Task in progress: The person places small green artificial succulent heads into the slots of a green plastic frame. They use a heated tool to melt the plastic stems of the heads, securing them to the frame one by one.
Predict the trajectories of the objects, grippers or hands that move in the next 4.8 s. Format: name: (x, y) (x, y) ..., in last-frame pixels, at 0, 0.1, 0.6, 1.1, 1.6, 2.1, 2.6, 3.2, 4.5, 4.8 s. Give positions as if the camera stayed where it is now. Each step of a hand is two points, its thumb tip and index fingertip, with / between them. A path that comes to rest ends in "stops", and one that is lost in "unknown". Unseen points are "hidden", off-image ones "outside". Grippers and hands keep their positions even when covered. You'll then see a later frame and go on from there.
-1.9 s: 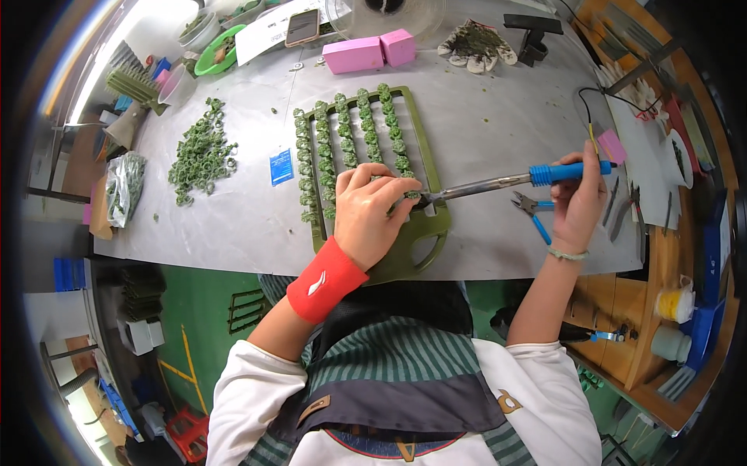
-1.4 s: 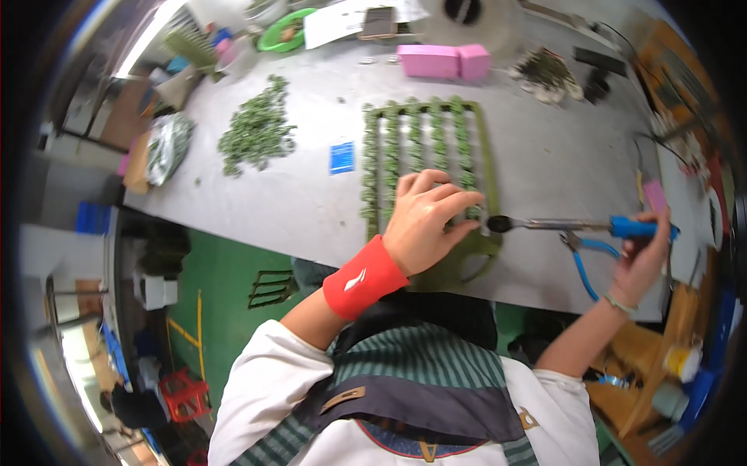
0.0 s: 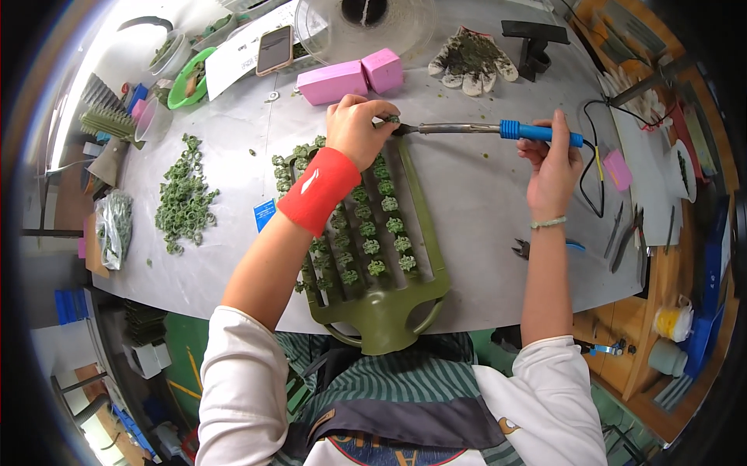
blue-handled soldering iron: (488, 128) (489, 129) (514, 148) (520, 148) (517, 148) (516, 149) (498, 142) (510, 156) (505, 157) (518, 169)
small green succulent head: hidden hidden hidden hidden (215, 170) (340, 146) (398, 133) stops
left hand: (394, 126)/(394, 112) (395, 126)/(395, 112) (237, 151)/(237, 140) (214, 174)/(214, 173) (215, 168)/(220, 164) (346, 151)/(353, 139) (401, 138)/(403, 126) (258, 129)/(258, 124) (401, 153)/(400, 139) (317, 124)/(316, 118)
right hand: (561, 116)/(540, 127) (561, 115)/(540, 127) (600, 138)/(578, 145) (610, 140)/(590, 147) (607, 140)/(587, 147) (604, 140)/(578, 150) (574, 129)/(550, 140) (598, 139)/(576, 150) (585, 142)/(562, 152) (606, 153)/(582, 164)

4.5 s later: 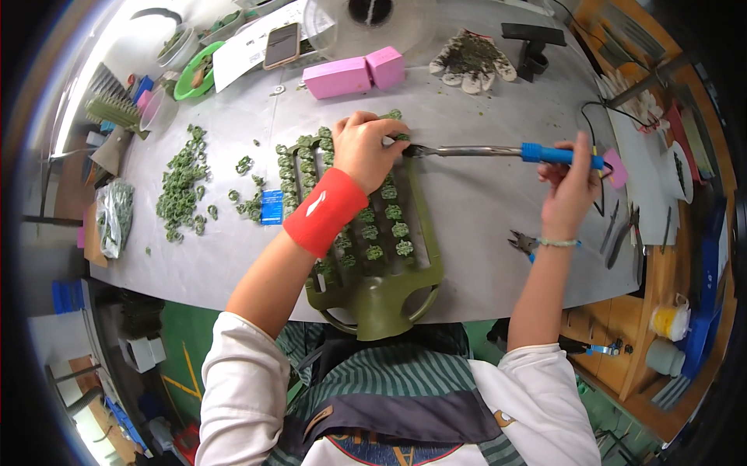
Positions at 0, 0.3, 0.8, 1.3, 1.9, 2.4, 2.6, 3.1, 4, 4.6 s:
blue-handled soldering iron: (504, 151) (517, 164) (517, 163) (519, 163) (513, 164) (517, 175) (523, 176) (528, 181) (533, 190) (529, 192)
small green succulent head: hidden hidden (240, 165) (388, 151) (410, 151) stops
small green succulent head: hidden hidden hidden hidden hidden hidden (248, 152) (382, 171) (415, 163) (411, 171)
left hand: (404, 145)/(403, 131) (323, 114)/(323, 108) (242, 165)/(240, 161) (391, 160)/(396, 145) (408, 158)/(409, 146) (253, 142)/(253, 130) (252, 158)/(253, 147) (388, 174)/(397, 160) (418, 172)/(418, 153) (262, 176)/(264, 167)
right hand: (582, 137)/(560, 147) (602, 148)/(579, 160) (605, 148)/(582, 159) (603, 151)/(580, 162) (590, 149)/(567, 162) (608, 155)/(584, 168) (615, 158)/(589, 170) (615, 164)/(591, 176) (620, 175)/(596, 185) (619, 173)/(595, 184)

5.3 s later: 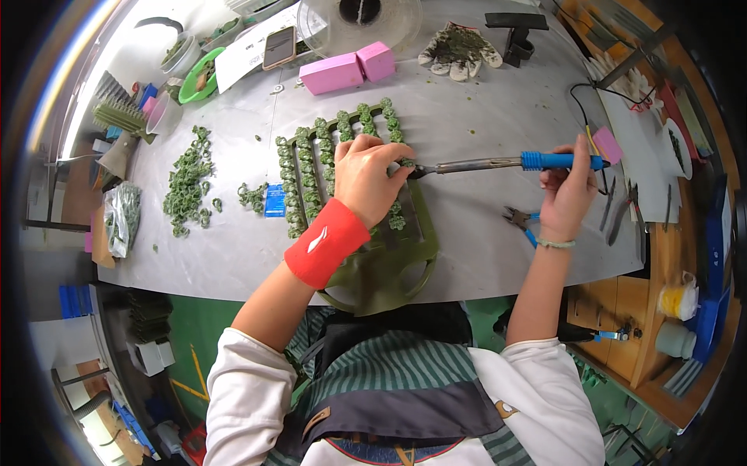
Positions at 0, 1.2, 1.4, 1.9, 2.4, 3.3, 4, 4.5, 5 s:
blue-handled soldering iron: (508, 162) (525, 177) (524, 176) (514, 175) (522, 179) (535, 187) (527, 190) (518, 187) (532, 200)
small green succulent head: hidden (258, 174) (291, 170) (410, 178) stops
small green succulent head: hidden hidden hidden hidden hidden (253, 172) (400, 193) (415, 191) (416, 194)
left hand: (407, 171)/(410, 157) (251, 173)/(256, 163) (299, 179)/(302, 163) (408, 184)/(411, 170) (398, 188)/(403, 172) (250, 175)/(251, 163) (400, 205)/(407, 184) (413, 201)/(417, 188) (260, 174)/(256, 171)
right hand: (583, 140)/(562, 155) (615, 151)/(593, 163) (613, 151)/(591, 162) (595, 147)/(574, 163) (606, 151)/(584, 166) (622, 162)/(602, 170) (612, 161)/(590, 177) (596, 157)/(574, 173) (617, 168)/(597, 178)

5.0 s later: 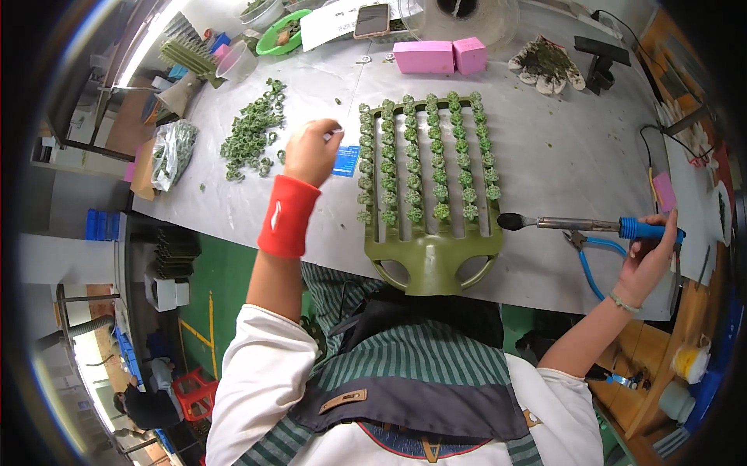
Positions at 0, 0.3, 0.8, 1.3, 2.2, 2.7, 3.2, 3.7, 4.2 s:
blue-handled soldering iron: (595, 226) (597, 225) (601, 227) (586, 223) (612, 127) (609, 115) (600, 114) (604, 119) (599, 121)
green slotted plastic frame: (428, 188) (428, 188) (428, 188) (428, 188) (435, 187) (393, 181) (447, 183) stops
small green succulent head: hidden (317, 145) (445, 187) (496, 209) (499, 209) hidden hidden hidden hidden
left hand: (341, 133)/(337, 130) (318, 144)/(315, 139) (443, 197)/(452, 183) (494, 213)/(502, 202) (384, 269)/(393, 237) (278, 263)/(319, 192) (513, 286)/(502, 243) (513, 265)/(498, 237) (333, 149)/(345, 142)
right hand: (674, 217)/(656, 221) (678, 217)/(659, 223) (681, 221)/(661, 227) (661, 212)/(639, 224) (658, 171)/(643, 158) (648, 158)/(638, 148) (640, 152)/(629, 142) stops

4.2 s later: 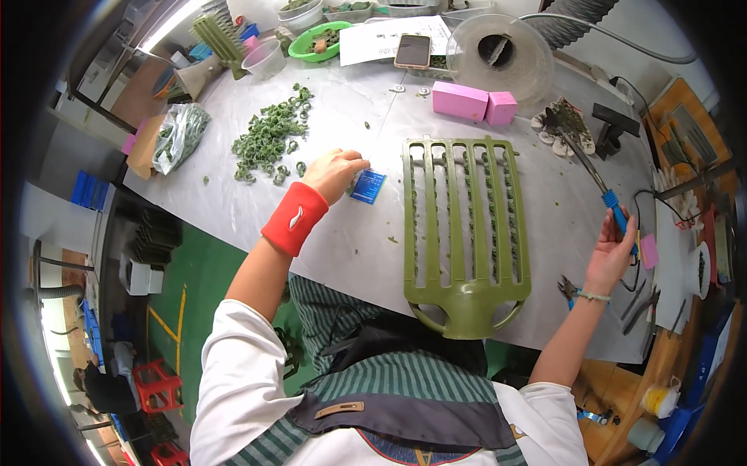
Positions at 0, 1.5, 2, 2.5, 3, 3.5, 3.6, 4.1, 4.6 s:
blue-handled soldering iron: (601, 185) (496, 179) (497, 193) (496, 196) (496, 189) (491, 181) (495, 187) (498, 193) (500, 200)
small green succulent head: hidden hidden (345, 183) (344, 166) (383, 151) (405, 152) stops
small green succulent head: hidden hidden hidden hidden hidden hidden hidden (301, 167) (399, 161)
left hand: (352, 172)/(364, 168) (402, 149)/(406, 136) (346, 196)/(348, 178) (352, 170)/(341, 167) (387, 162)/(393, 149) (404, 160)/(408, 148) (402, 161)/(405, 149) (304, 171)/(299, 162) (402, 172)/(407, 155)
right hand: (634, 221)/(624, 208) (558, 181)/(541, 183) (567, 196)/(550, 197) (566, 197)/(548, 199) (563, 192)/(546, 194) (545, 183)/(529, 185) (553, 188)/(538, 189) unknown

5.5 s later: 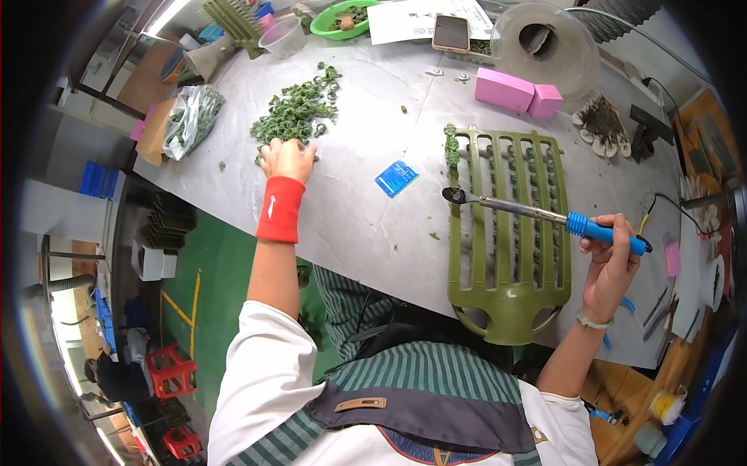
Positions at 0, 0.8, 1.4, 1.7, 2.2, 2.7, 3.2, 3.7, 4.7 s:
blue-handled soldering iron: (549, 216) (551, 214) (561, 229) (555, 229) (562, 234) (554, 224) (565, 242) (555, 244) (561, 250)
small green succulent head: hidden (311, 167) (311, 167) (306, 163) (432, 191) (458, 190) stops
left hand: (315, 148)/(298, 149) (451, 179)/(457, 162) (405, 148)/(402, 139) (308, 169)/(309, 156) (438, 200)/(441, 186) (452, 196)/(461, 184) (439, 183)/(446, 164) (311, 149)/(306, 140) (396, 143)/(390, 127)
right hand: (623, 220)/(604, 221) (616, 220)/(598, 221) (633, 235)/(614, 237) (629, 231)/(609, 235) (634, 237)/(615, 241) (618, 228)/(598, 231) (636, 243)/(617, 247) (635, 243)/(616, 251) (642, 251)/(622, 256)

